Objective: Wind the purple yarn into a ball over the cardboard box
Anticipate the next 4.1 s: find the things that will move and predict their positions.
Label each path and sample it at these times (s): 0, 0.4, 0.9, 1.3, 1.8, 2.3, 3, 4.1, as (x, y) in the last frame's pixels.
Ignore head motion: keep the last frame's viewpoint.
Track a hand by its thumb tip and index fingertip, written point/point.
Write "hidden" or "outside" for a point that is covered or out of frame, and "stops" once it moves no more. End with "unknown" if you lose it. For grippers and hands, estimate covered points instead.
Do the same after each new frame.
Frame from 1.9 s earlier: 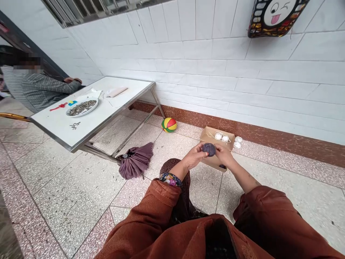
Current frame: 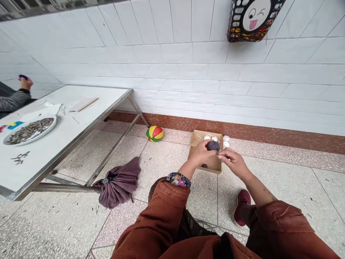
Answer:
large purple yarn ball: (215, 159) (218, 160) (204, 159) (205, 144) (218, 157) (209, 147) (207, 147) (206, 145)
right hand: (218, 156)/(218, 158) (215, 154)/(215, 156) (209, 153)/(209, 154) (209, 154)/(209, 158) (218, 143)/(218, 147) (214, 155)/(214, 158) (211, 156)/(212, 159) (211, 155)/(211, 158)

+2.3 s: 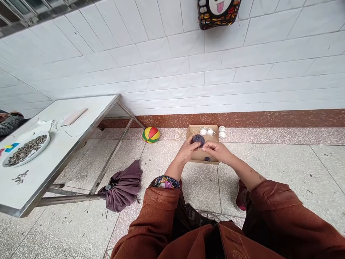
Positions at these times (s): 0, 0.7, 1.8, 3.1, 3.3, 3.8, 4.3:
large purple yarn ball: (198, 140) (196, 140) (193, 139) (195, 140) (193, 140) (198, 140) (204, 149)
left hand: (201, 144)/(201, 135) (200, 144)/(198, 136) (195, 142)/(194, 136) (197, 145)/(197, 135) (196, 143)/(195, 135) (197, 144)/(199, 136) (204, 153)/(205, 138)
right hand: (202, 148)/(203, 151) (199, 149)/(201, 151) (199, 148)/(200, 151) (201, 144)/(203, 148) (198, 150)/(199, 153) (202, 143)/(203, 147) (205, 137)/(206, 141)

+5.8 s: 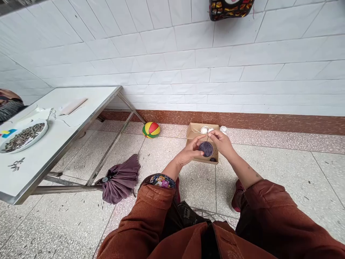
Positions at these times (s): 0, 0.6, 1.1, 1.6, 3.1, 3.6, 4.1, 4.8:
large purple yarn ball: (205, 149) (200, 145) (196, 139) (204, 148) (196, 139) (204, 147) (195, 144) (195, 143)
left hand: (205, 153)/(207, 136) (203, 150)/(203, 138) (199, 142)/(198, 135) (203, 150)/(207, 136) (199, 143)/(197, 135) (204, 152)/(203, 138) (200, 149)/(196, 140) (199, 150)/(195, 136)
right hand: (208, 134)/(209, 138) (205, 138)/(205, 141) (200, 150)/(200, 153) (206, 137)/(206, 141) (202, 147)/(203, 151) (205, 138)/(206, 142) (201, 148)/(201, 151) (200, 147)/(200, 149)

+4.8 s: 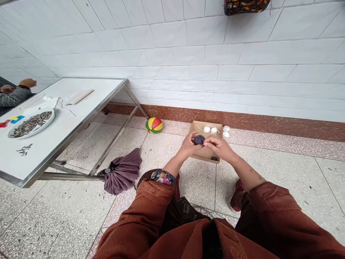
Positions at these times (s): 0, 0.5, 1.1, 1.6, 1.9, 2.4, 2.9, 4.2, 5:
large purple yarn ball: (199, 140) (197, 138) (201, 141) (206, 148) (207, 146) (203, 140) (206, 143) (211, 149) (205, 144)
left hand: (203, 147)/(199, 133) (201, 141)/(199, 133) (204, 144)/(205, 133) (209, 151)/(209, 136) (206, 147)/(209, 134) (202, 139)/(203, 133) (208, 145)/(204, 135) (212, 152)/(212, 136) (208, 150)/(204, 134)
right hand: (204, 144)/(204, 147) (201, 148)/(202, 151) (206, 143)/(207, 146) (211, 133)/(210, 136) (210, 138)/(210, 143) (206, 147)/(205, 151) (211, 138)/(211, 142) (211, 137)/(210, 140) (209, 141)/(208, 144)

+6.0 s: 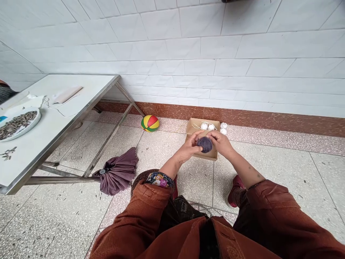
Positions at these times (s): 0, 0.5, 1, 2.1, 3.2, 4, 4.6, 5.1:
large purple yarn ball: (205, 145) (200, 142) (195, 136) (207, 148) (204, 145) (198, 135) (206, 147) (202, 141)
left hand: (204, 149)/(204, 131) (203, 146)/(199, 132) (197, 139)/(195, 129) (205, 150)/(208, 136) (206, 148)/(208, 137) (199, 137)/(197, 128) (209, 150)/(206, 137) (202, 141)/(205, 136)
right hand: (207, 136)/(205, 140) (204, 140)/(203, 143) (197, 151)/(199, 155) (207, 136)/(207, 140) (207, 140)/(208, 143) (201, 148)/(201, 151) (209, 138)/(209, 141) (207, 140)/(206, 143)

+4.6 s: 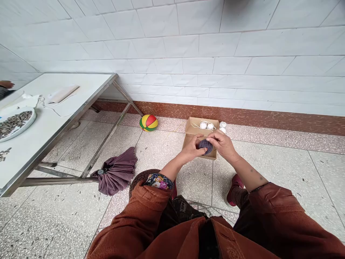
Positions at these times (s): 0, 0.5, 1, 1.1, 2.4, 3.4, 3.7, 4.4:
large purple yarn ball: (205, 147) (200, 141) (194, 138) (197, 140) (208, 146) (197, 137) (206, 147) (197, 139)
left hand: (207, 150)/(205, 137) (200, 140)/(203, 135) (198, 140)/(195, 133) (202, 144)/(199, 136) (207, 151)/(206, 133) (201, 141)/(194, 128) (208, 152)/(204, 133) (202, 144)/(195, 130)
right hand: (207, 138)/(207, 141) (205, 140)/(204, 143) (199, 149)/(199, 151) (203, 143)/(203, 146) (207, 137)/(207, 141) (200, 150)/(201, 154) (208, 137)/(207, 141) (202, 146)/(202, 148)

